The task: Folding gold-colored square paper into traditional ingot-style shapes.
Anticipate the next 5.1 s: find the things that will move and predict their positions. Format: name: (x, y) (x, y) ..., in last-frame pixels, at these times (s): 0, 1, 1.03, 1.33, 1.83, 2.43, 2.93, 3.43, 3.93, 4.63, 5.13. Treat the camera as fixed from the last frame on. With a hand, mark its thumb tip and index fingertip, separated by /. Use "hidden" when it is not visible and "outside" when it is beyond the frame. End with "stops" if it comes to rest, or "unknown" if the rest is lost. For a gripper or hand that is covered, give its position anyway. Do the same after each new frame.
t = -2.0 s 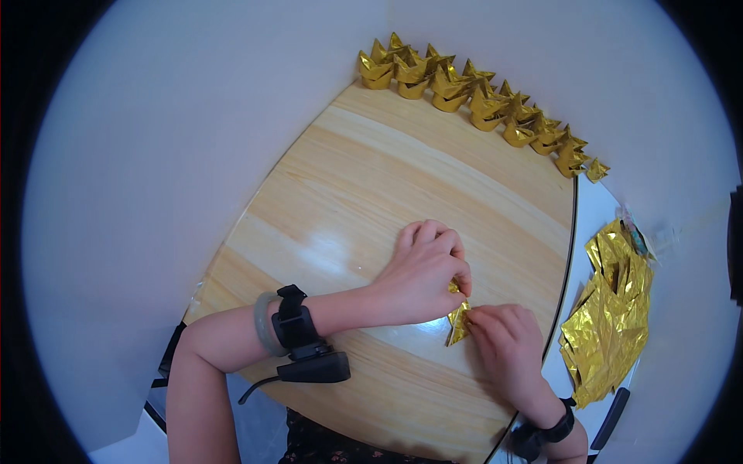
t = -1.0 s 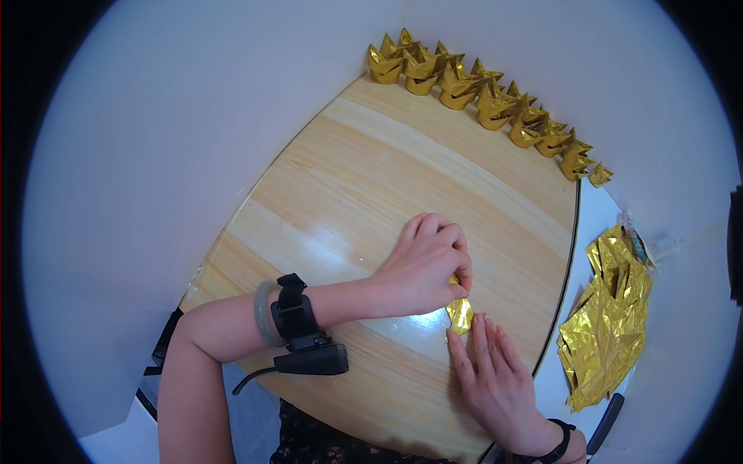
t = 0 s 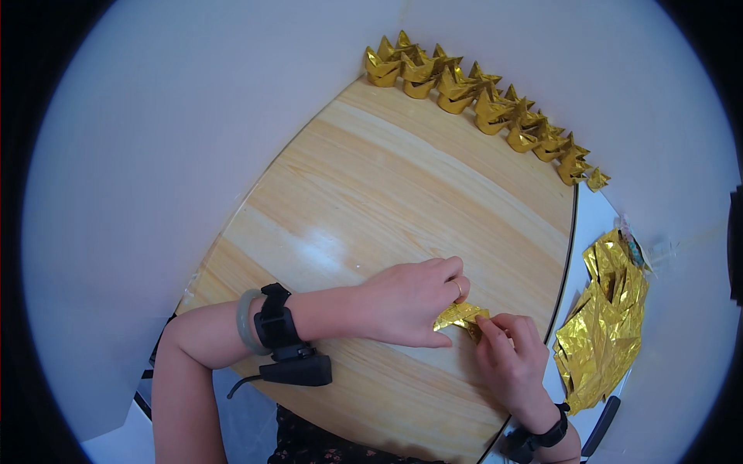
gold foil paper ingot: (460, 316) (454, 321) (457, 322) (461, 322) (471, 327) (471, 304) (462, 302) (461, 300) (461, 299) (461, 300) (451, 301)
left hand: (447, 329)/(451, 301) (459, 313)/(460, 301) (461, 314)/(461, 302) (466, 314)/(467, 307) (470, 316)/(472, 309) (459, 299)/(466, 292) (446, 296)/(450, 287) (440, 323)/(455, 286) (437, 324)/(455, 286) (461, 287)/(455, 280) (448, 284)/(446, 279)
right hand: (483, 340)/(481, 319) (463, 328)/(480, 309) (467, 325)/(481, 308) (477, 320)/(481, 317) (491, 320)/(486, 317) (486, 320)/(485, 300) (473, 339)/(464, 328) (470, 328)/(472, 314) (466, 311)/(479, 304) (462, 311)/(484, 290) (463, 321)/(466, 300)

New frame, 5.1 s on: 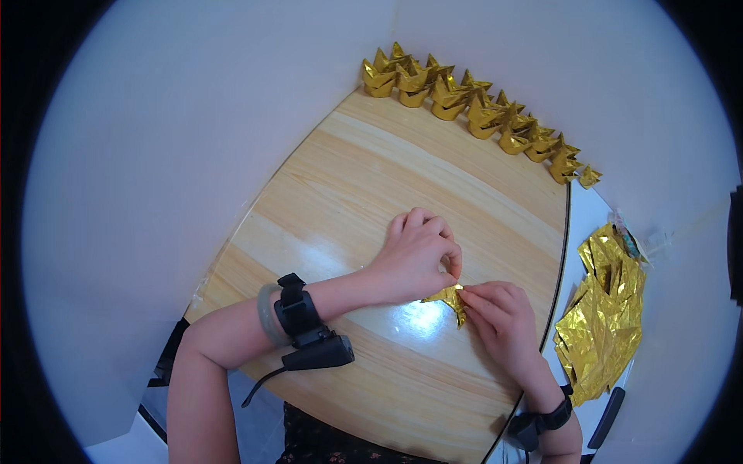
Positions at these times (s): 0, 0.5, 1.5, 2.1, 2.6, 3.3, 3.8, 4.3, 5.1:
gold foil paper ingot: (450, 298) (450, 297) (446, 296) (448, 295) (458, 291) (462, 279) (459, 277) (454, 286) (462, 294)
left hand: (446, 282)/(444, 277) (441, 281)/(441, 277) (443, 309)/(438, 282) (440, 305)/(438, 280) (449, 302)/(449, 283) (452, 281)/(452, 278) (438, 272)/(452, 263) (443, 284)/(443, 274) (450, 277)/(456, 275)
right hand: (462, 317)/(464, 296) (447, 392)/(454, 311) (468, 311)/(470, 291) (462, 313)/(473, 287) (466, 302)/(475, 284) (474, 288)/(465, 295) (467, 288)/(462, 295) (465, 287)/(461, 288) (478, 280)/(461, 285)

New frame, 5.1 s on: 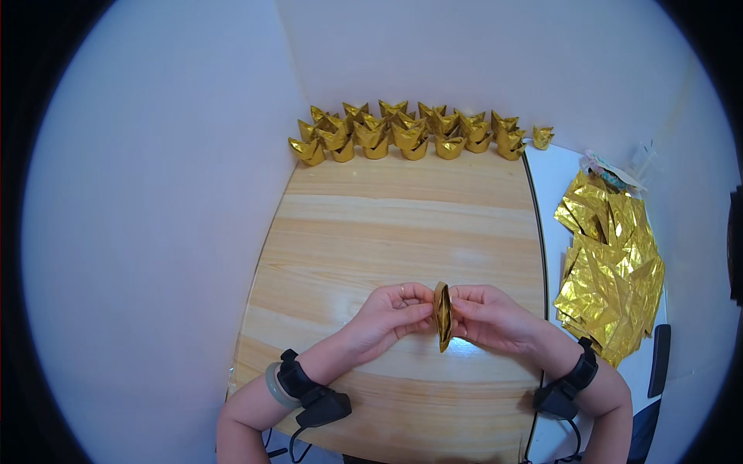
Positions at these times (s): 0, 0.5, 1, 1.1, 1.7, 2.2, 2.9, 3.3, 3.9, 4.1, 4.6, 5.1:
gold foil paper ingot: (442, 314) (444, 305) (462, 336) (462, 340) (452, 334) (452, 337) (456, 338) (456, 340) (453, 332) (474, 248) (443, 129) (446, 133)
left hand: (424, 304)/(433, 299) (420, 296)/(431, 295) (431, 347)/(441, 333) (433, 353)/(437, 341) (434, 347)/(439, 337) (430, 345)/(439, 341) (436, 347)/(438, 342) (430, 346)/(439, 342) (426, 318)/(445, 300) (418, 302)/(429, 277) (433, 315)/(438, 298) (435, 319)/(439, 303)
right hand: (452, 296)/(439, 307) (457, 284)/(442, 296) (444, 308)/(440, 325) (441, 316)/(440, 332) (476, 349)/(472, 334) (478, 341)/(476, 335) (481, 343)/(479, 337) (481, 345)/(481, 336) (492, 336)/(492, 329) (511, 253)/(511, 246) (469, 125)/(469, 123) (467, 134)/(465, 132)

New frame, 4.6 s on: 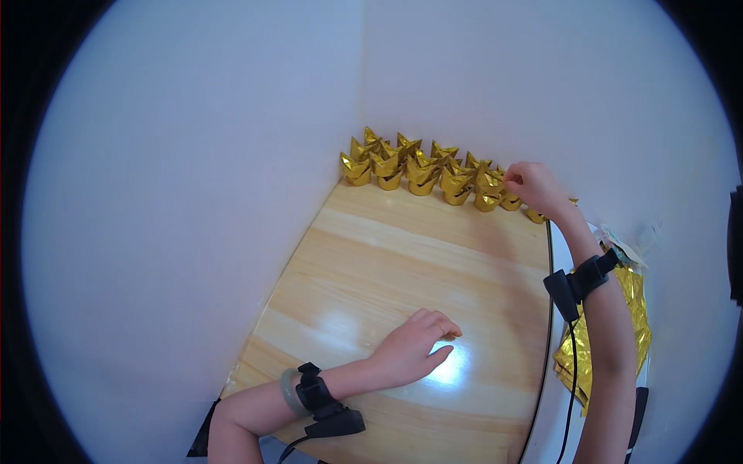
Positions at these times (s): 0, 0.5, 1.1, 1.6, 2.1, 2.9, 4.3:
gold foil square sheet with pale back: hidden hidden hidden (576, 349) (578, 342) (505, 340) (459, 326)
left hand: (447, 350)/(454, 336) (449, 354)/(455, 340) (447, 354)/(454, 340) (438, 347)/(444, 341) (435, 347)/(442, 341) (446, 353)/(460, 321) (439, 368)/(459, 333)
right hand: (510, 184)/(509, 182) (504, 191)/(503, 188) (555, 220)/(555, 209) (597, 320)/(615, 302) (573, 374)/(592, 322) (504, 368)/(521, 312) (476, 369)/(484, 319)

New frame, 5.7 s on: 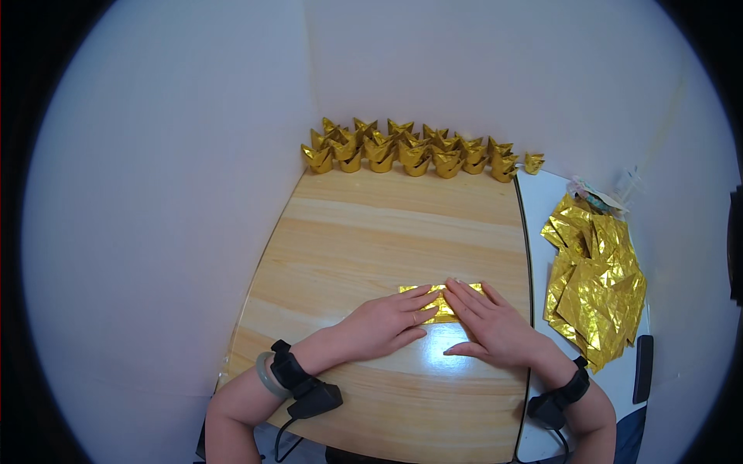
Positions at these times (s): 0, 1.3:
left hand: (419, 329)/(438, 307) (398, 303)/(411, 265)
right hand: (447, 352)/(449, 291) (472, 333)/(460, 318)

